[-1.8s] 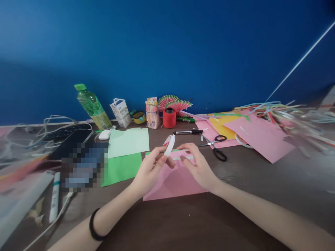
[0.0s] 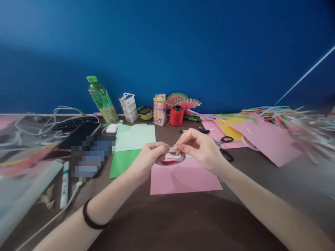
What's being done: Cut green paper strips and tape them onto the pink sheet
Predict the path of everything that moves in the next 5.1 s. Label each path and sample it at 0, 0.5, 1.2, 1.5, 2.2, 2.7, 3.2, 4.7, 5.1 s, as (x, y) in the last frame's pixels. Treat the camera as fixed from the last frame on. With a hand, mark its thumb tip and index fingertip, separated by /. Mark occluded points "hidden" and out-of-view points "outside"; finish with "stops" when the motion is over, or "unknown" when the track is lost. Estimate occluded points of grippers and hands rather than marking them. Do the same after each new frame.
roll of double-sided tape: (171, 157) (165, 152) (139, 149) (129, 147) stops
short piece of white tape: hidden hidden (164, 147) (163, 149) (163, 149) (162, 153) (162, 152) (162, 154) (161, 157)
left hand: (168, 149)/(170, 157) (161, 141)/(156, 150) (149, 141)/(149, 145) (157, 147)/(157, 150) (156, 152)/(155, 157) (159, 153)/(154, 157) (162, 155)/(157, 154) (156, 154)/(154, 158) (156, 157)/(153, 161)
right hand: (178, 146)/(182, 147) (184, 147)/(189, 149) (171, 149)/(167, 145) (171, 153)/(166, 147) (168, 147)/(168, 149) (167, 154)/(168, 157) (168, 152)/(169, 155) (167, 154)/(169, 157) (167, 155)/(168, 159)

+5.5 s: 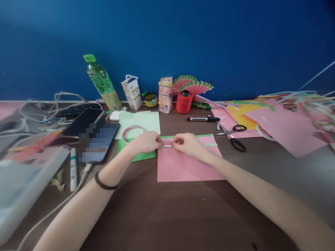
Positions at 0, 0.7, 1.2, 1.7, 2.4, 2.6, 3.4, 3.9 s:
short piece of white tape: (167, 146) (166, 144) (165, 143) (167, 140) (172, 137) (174, 137) (174, 136) (177, 132)
left hand: (161, 146)/(158, 150) (159, 145)/(156, 149) (160, 143)/(157, 146) (158, 138)/(158, 140) (164, 149)/(166, 150) (165, 149)/(167, 150) (166, 135)/(165, 138) (167, 130)/(166, 131)
right hand: (174, 145)/(174, 148) (174, 144)/(175, 148) (172, 143)/(171, 141) (173, 141)/(173, 143) (178, 138)/(179, 140) (179, 138)/(181, 140) (180, 138)/(182, 139) (183, 135)/(184, 138)

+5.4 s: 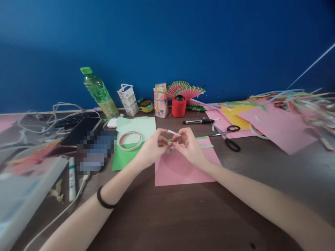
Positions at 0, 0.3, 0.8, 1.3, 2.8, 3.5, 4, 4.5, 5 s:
short piece of white tape: (173, 132) (172, 135) (174, 135) (170, 143) stops
left hand: (168, 147)/(169, 135) (168, 150)/(172, 134) (165, 142)/(165, 140) (165, 143)/(169, 141) (165, 143)/(171, 141) (165, 143)/(171, 141) (166, 143)/(170, 141) (163, 142)/(169, 140) (161, 141)/(164, 138)
right hand: (174, 143)/(180, 137) (172, 145)/(178, 138) (175, 140)/(180, 139) (175, 143)/(178, 146) stops

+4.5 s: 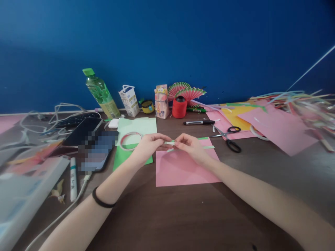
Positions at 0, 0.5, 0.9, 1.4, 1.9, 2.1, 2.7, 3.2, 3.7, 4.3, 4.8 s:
left hand: (164, 143)/(170, 141) (162, 142)/(165, 139) (166, 146)/(170, 144) (167, 145)/(170, 144) (166, 146)/(171, 144) (163, 147)/(171, 144) (166, 147)/(171, 145) (168, 147)/(170, 145) (167, 147)/(170, 145) (170, 146)/(167, 142) (165, 142)/(167, 141)
right hand: (175, 144)/(178, 145) (176, 143)/(179, 145) (174, 146)/(176, 148) (174, 146)/(177, 148) (173, 146)/(177, 147) (173, 146)/(177, 147) (173, 146)/(177, 147) (173, 147)/(177, 147) (173, 147)/(177, 147) (175, 144)/(183, 141) (174, 143)/(183, 139)

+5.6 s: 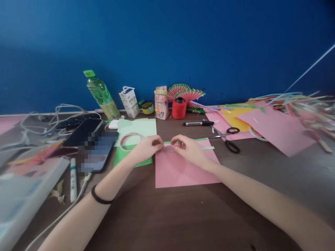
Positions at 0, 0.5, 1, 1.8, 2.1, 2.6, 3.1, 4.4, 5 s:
long pale green paper strip: (207, 149) (209, 150) (173, 145) (174, 143) (173, 143) stops
right hand: (174, 147)/(172, 145) (175, 150)/(174, 150) (176, 144)/(177, 145) (177, 143)/(179, 141) (176, 144)/(174, 145) (178, 144)/(172, 147) stops

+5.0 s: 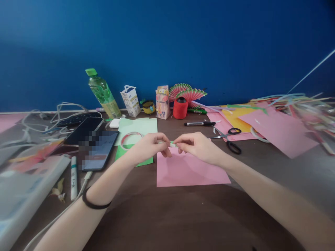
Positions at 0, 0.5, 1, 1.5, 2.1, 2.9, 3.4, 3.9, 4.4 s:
long pale green paper strip: (174, 145) (175, 145) (174, 145) (175, 145) (195, 154) (175, 145) (175, 145) (175, 147) hidden
left hand: (167, 147)/(170, 148) (168, 147)/(170, 148) (168, 147)/(168, 148) (167, 148)/(168, 149) (168, 147)/(167, 148) (170, 147)/(170, 148) (169, 148)/(169, 150) (174, 150)/(172, 152) (168, 145)/(164, 147)
right hand: (179, 146)/(173, 149) (179, 145)/(173, 149) (178, 146)/(172, 149) (177, 146)/(172, 149) (177, 146)/(173, 147) (177, 146)/(176, 149) (179, 147)/(175, 149) (177, 148)/(176, 151) (186, 144)/(182, 147)

